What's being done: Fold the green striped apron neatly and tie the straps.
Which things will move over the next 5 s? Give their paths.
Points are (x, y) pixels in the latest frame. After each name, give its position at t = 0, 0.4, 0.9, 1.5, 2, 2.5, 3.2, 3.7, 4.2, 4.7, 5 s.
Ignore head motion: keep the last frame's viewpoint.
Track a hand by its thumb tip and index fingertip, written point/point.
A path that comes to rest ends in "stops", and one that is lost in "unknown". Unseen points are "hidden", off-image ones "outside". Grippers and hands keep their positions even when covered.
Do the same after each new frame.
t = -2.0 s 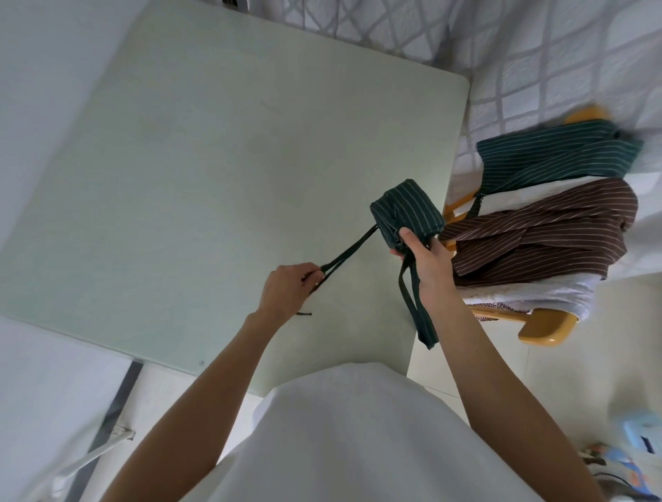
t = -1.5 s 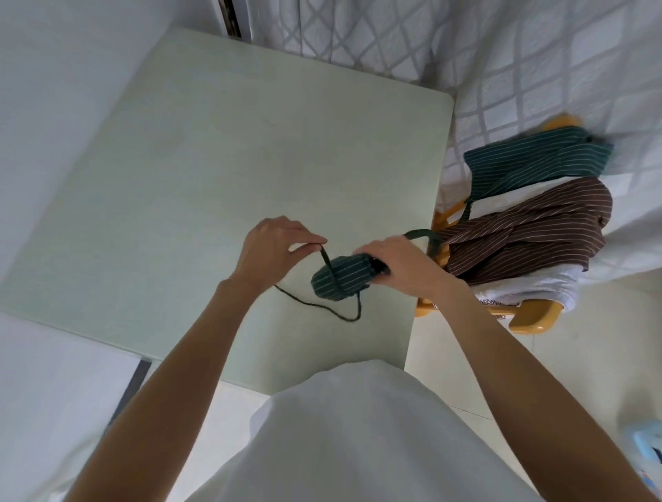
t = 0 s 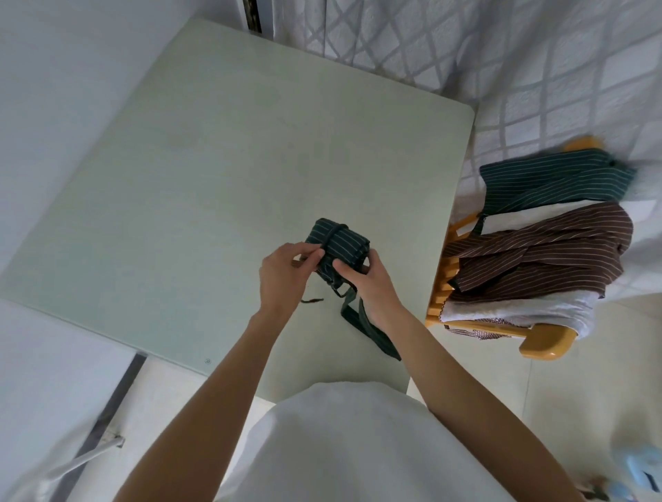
green striped apron: (338, 249) (340, 227) (364, 211) (369, 213) (339, 245) (334, 262) (335, 265) (330, 267) (320, 261) stops
left hand: (320, 250)/(322, 249) (321, 235)/(324, 224) (351, 221)/(350, 215) (343, 250)/(340, 256) (309, 227)/(315, 229) (293, 232)/(299, 234) (315, 248)/(319, 246) (311, 252)/(315, 256) (291, 262)/(284, 265) (273, 271)/(279, 270) (282, 263)/(282, 251)
right hand: (332, 262)/(344, 247) (334, 235)/(347, 224) (359, 215)/(352, 208) (360, 231)/(353, 233) (326, 237)/(326, 238) (310, 249)/(318, 261) (337, 255)/(328, 244) (322, 248)/(320, 248) (316, 251)/(310, 250) (330, 253)/(328, 248) (368, 268)/(371, 255)

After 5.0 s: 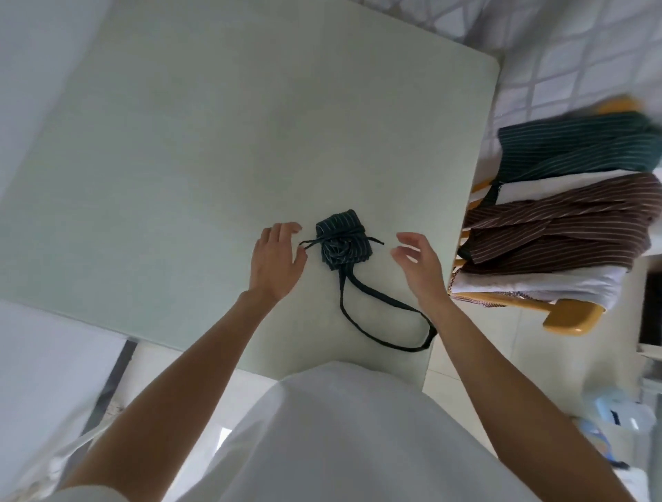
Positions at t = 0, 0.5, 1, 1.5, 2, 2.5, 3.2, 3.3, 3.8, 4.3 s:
green striped apron: (343, 240) (347, 239) (385, 342) outside hidden hidden hidden hidden hidden hidden
left hand: (299, 244)/(298, 231) (358, 337)/(371, 326) (374, 399)/(373, 392) outside unknown
right hand: (393, 248)/(397, 235) (418, 312)/(410, 308) (371, 304)/(355, 316) outside unknown

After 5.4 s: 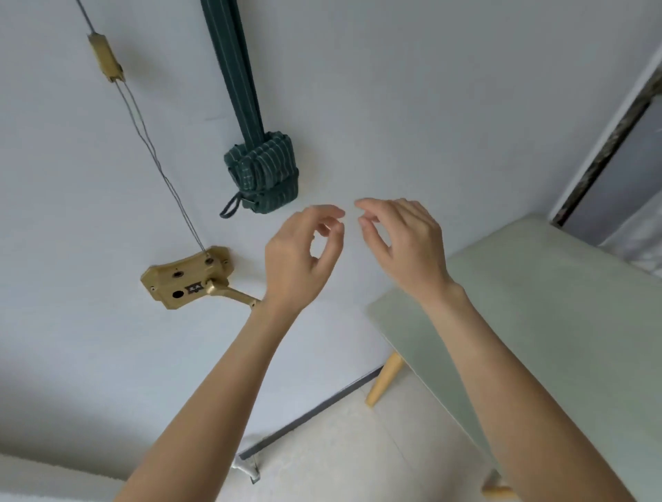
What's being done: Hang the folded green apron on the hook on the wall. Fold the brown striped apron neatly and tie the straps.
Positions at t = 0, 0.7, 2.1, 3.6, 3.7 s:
left hand: (335, 222)/(337, 213) outside outside (566, 429)/(553, 392) (562, 424)/(547, 393)
right hand: (367, 213)/(363, 203) outside outside outside outside/(651, 411)

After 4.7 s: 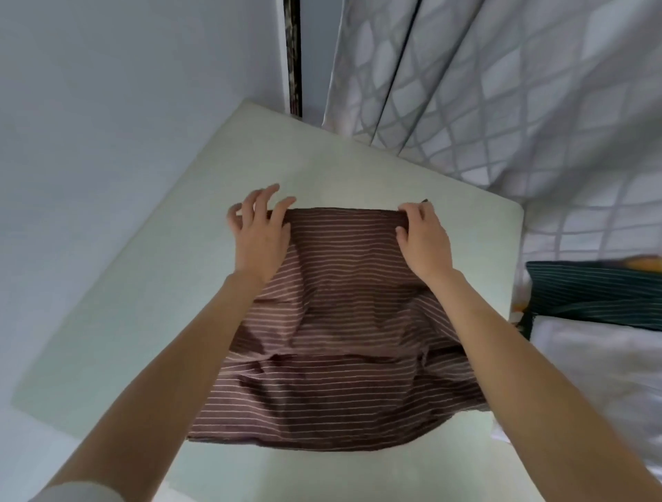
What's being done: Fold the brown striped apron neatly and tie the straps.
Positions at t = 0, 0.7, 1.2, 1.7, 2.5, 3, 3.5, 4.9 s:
brown striped apron: (341, 336) (320, 316) (322, 300) (321, 298) (364, 292) (358, 294) (368, 293) (344, 303)
left hand: (281, 221)/(287, 201) (292, 256)/(271, 226) (294, 257)/(289, 239) (436, 296)/(445, 289) (489, 257)/(489, 240) (487, 320)/(492, 297) (494, 330)/(493, 300) (287, 416)/(286, 408)
right hand: (399, 223)/(401, 205) (342, 260)/(353, 228) (361, 259)/(363, 239) (498, 331)/(511, 324) (504, 353)/(526, 336) (509, 318)/(510, 310) (545, 288)/(546, 279) (404, 399)/(396, 389)

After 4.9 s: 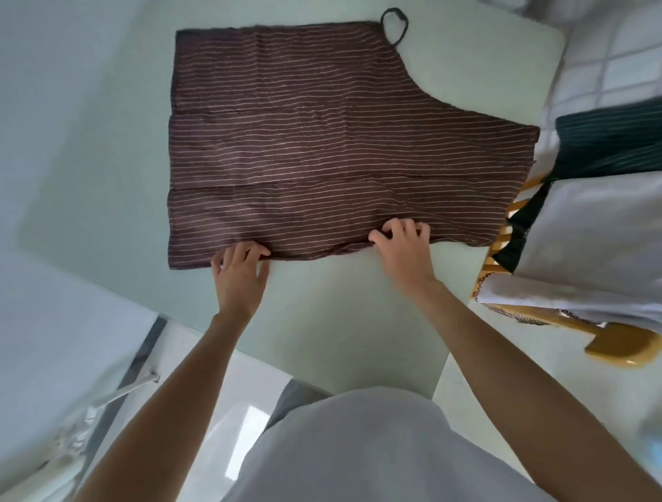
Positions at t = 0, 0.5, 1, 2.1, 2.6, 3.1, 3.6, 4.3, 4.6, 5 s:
brown striped apron: (326, 155) (303, 119) (309, 124) (311, 251) (302, 249) (281, 143) (304, 154) (310, 145) (313, 154) (319, 158)
left hand: (265, 263)/(264, 256) (231, 122)/(230, 114) (236, 193)/(249, 167) (215, 368)/(219, 364) (200, 298)/(204, 290) (172, 68)/(170, 70) (218, 76)/(218, 80) (272, 84)/(273, 81) (380, 182)/(384, 155) (361, 213)/(379, 185)
right hand: (385, 252)/(377, 241) (387, 120)/(391, 119) (359, 171)/(364, 160) (398, 377)/(401, 373) (423, 263)/(425, 256) (390, 11)/(397, 12) (371, 52)/(377, 53) (371, 77)/(383, 60) (445, 192)/(460, 178) (486, 211)/(486, 201)

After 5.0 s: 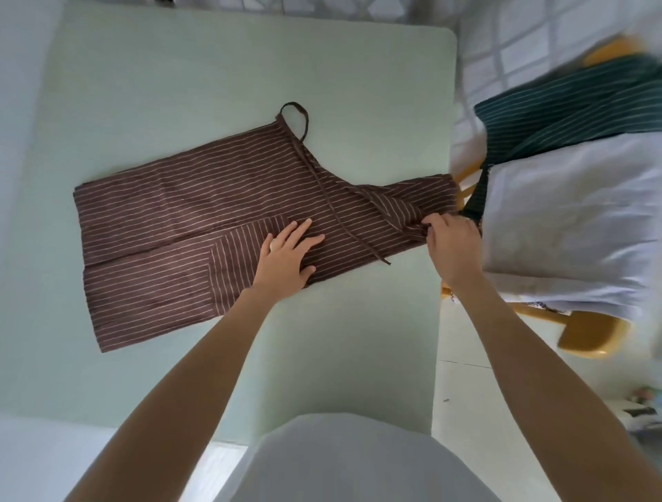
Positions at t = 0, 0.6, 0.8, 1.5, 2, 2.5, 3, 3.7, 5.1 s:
left hand: (313, 266)/(321, 233) (360, 248)/(334, 231) (340, 250)/(333, 232) (395, 253)/(384, 228) (394, 260)/(382, 218) (392, 259)/(380, 218) (393, 261)/(383, 219) (225, 329)/(212, 304) (140, 221)/(141, 216)
right hand: (431, 230)/(428, 219) (417, 269)/(444, 249) (433, 257)/(443, 229) (438, 250)/(454, 224) (446, 210)/(444, 208) (479, 213)/(481, 211) (469, 254)/(468, 253) (328, 301)/(318, 289) (308, 154)/(315, 154)

